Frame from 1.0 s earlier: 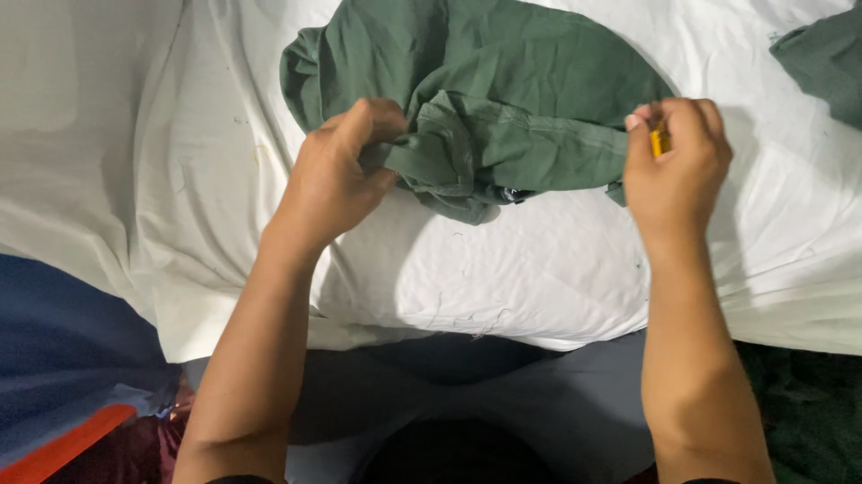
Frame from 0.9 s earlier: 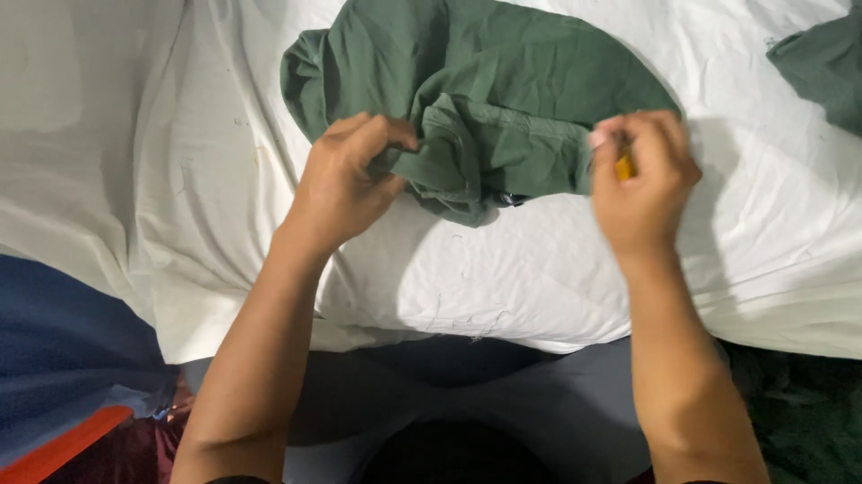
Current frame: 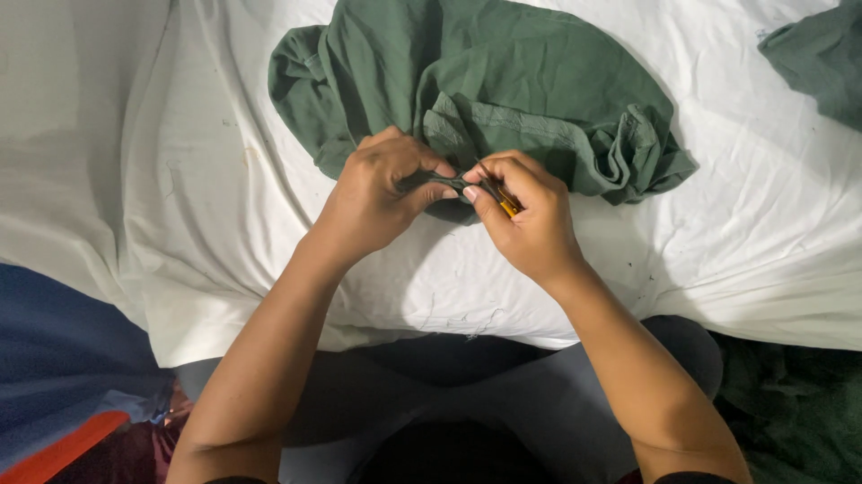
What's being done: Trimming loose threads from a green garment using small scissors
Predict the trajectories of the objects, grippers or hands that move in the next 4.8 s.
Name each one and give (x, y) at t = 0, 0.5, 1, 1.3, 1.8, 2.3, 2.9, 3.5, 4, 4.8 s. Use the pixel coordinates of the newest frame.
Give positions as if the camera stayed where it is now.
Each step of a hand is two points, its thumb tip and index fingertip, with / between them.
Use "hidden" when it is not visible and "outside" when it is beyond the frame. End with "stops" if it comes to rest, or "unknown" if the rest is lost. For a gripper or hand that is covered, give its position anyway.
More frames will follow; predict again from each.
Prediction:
yellow-handled thread snips: (501, 199) (503, 196) (492, 209) (518, 187) (511, 190) (481, 220) (481, 221) (488, 211) (530, 178) (532, 169)
left hand: (460, 192)/(451, 173) (462, 201)/(453, 181) (467, 202)/(458, 182) (463, 203)/(458, 181) (463, 183)/(457, 178) (434, 155)/(432, 156) (440, 160)/(439, 163) (445, 159)/(441, 164) (464, 343)/(491, 337) (440, 188)/(447, 169)
right hand: (470, 183)/(470, 182) (486, 172)/(485, 184) (465, 191)/(471, 196) (484, 172)/(485, 179) (478, 180)/(480, 175) (490, 193)/(454, 211) (488, 194)/(454, 223) (496, 188)/(465, 212) (490, 194)/(498, 163) (500, 182)/(493, 169)

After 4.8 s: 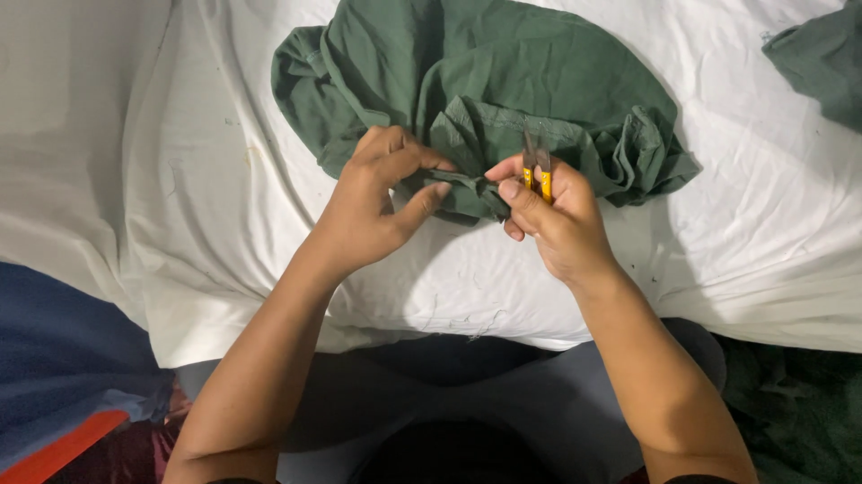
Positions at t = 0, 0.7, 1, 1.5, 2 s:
yellow-handled thread snips: (536, 171) (539, 180) (544, 185) (522, 218) (537, 197)
left hand: (444, 189)/(452, 170) (461, 210)/(466, 158) (459, 193)/(470, 182) (475, 212)/(474, 186) (475, 210)/(469, 195)
right hand: (504, 183)/(497, 170) (500, 194)/(500, 174) (499, 189)/(505, 177) (493, 191)/(492, 199) (510, 185)/(506, 191)

